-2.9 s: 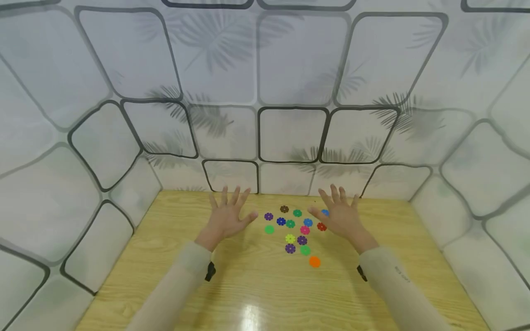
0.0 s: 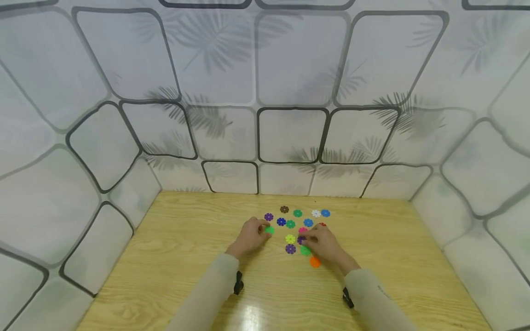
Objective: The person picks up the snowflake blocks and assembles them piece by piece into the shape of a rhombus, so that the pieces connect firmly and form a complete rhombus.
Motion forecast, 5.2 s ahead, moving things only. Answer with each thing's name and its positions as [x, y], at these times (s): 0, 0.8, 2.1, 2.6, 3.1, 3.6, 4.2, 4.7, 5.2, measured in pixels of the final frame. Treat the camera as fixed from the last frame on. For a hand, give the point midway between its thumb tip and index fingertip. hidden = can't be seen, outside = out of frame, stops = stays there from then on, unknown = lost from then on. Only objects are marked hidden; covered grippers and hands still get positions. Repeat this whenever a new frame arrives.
light green snowflake block: [270, 230] [270, 231] [269, 221] [274, 219] [278, 218] [278, 218] [279, 220] [279, 223] [273, 220]
purple snowflake block: [301, 240] [304, 240] [295, 221] [289, 218] [287, 216] [286, 216] [286, 217] [285, 220] [282, 220]
left hand: [271, 230] [271, 231] [268, 218] [274, 216] [277, 215] [277, 214] [279, 215] [279, 219] [282, 220]
right hand: [301, 239] [302, 240] [294, 221] [289, 218] [287, 216] [286, 215] [286, 216] stops

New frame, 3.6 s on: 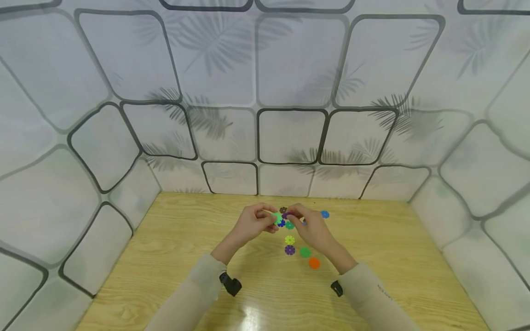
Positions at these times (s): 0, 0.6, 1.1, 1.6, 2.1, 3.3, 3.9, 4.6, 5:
light green snowflake block: [277, 218] [279, 220] [278, 223] [273, 220] [267, 218] [261, 214] stops
purple snowflake block: [286, 216] [286, 217] [284, 220] [282, 220] [277, 217] [274, 214] stops
yellow snowflake block: [290, 240] [290, 240] [290, 240] [290, 240] [290, 240] [289, 239] [291, 238] [291, 216] [287, 213]
right hand: [286, 215] [285, 216] [284, 220] [284, 219] [286, 223] [289, 239] [292, 236] [293, 214] [291, 209]

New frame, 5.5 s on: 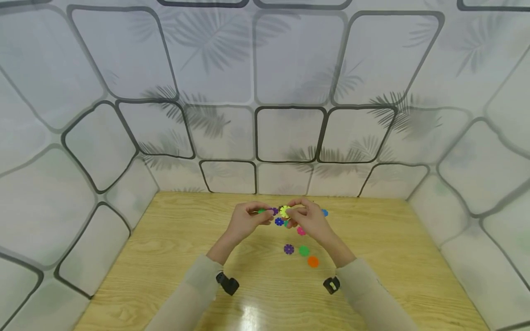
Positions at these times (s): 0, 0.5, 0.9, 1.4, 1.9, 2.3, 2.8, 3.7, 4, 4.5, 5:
purple snowflake block: [288, 249] [288, 249] [288, 249] [288, 249] [288, 249] [288, 249] [288, 249] [288, 248] [289, 248] [289, 247] [288, 226]
right hand: [287, 208] [286, 208] [286, 209] [286, 211] [282, 214] [286, 223] [287, 243] [286, 247] [287, 247] [289, 245] [288, 227]

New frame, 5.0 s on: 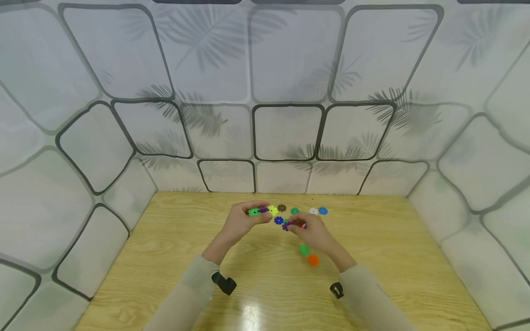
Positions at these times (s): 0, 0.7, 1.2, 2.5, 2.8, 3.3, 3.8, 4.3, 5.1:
purple snowflake block: [263, 210] [265, 213] [267, 213] [269, 213] [270, 215] [270, 220] [266, 219] [259, 217] [259, 216]
purple snowflake block: [287, 225] [287, 213] [286, 212] [287, 212] [287, 213] [286, 214] [283, 214] [276, 209] [274, 208]
left hand: [271, 209] [273, 212] [274, 212] [277, 213] [277, 215] [281, 220] [280, 215] [274, 207] [274, 208]
right hand: [287, 226] [286, 215] [287, 213] [285, 212] [285, 212] [284, 214] [285, 212] [293, 216] [304, 237]

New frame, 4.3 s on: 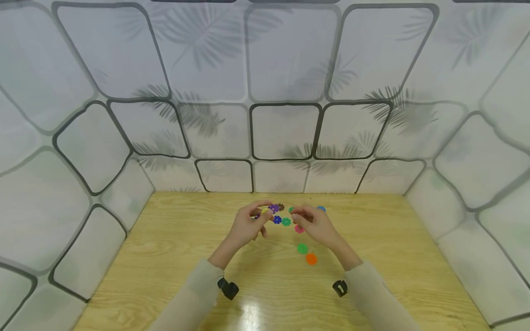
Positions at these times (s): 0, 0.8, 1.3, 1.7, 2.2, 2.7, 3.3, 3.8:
light green snowflake block: [302, 248] [302, 248] [301, 248] [302, 248] [301, 248] [302, 243] [298, 222] [294, 215]
right hand: [291, 215] [303, 235] [302, 246] [301, 248] [301, 247] [303, 241] [301, 222] [296, 216]

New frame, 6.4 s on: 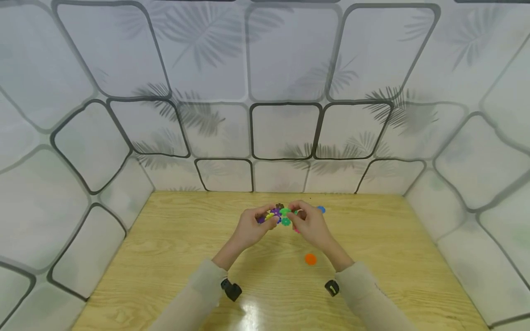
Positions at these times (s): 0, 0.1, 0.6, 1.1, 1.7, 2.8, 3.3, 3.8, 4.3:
purple snowflake block: [277, 212] [277, 212] [277, 212] [272, 214] [267, 210] stops
light green snowflake block: [285, 212] [285, 212] [286, 212] [282, 214] [277, 208] stops
orange snowflake block: [311, 259] [311, 259] [311, 259] [311, 259] [311, 259] [310, 257] [310, 258] [308, 253] [302, 232]
right hand: [286, 213] [286, 213] [287, 213] [290, 216] [302, 234] [307, 257] [307, 258] [308, 249] [303, 229]

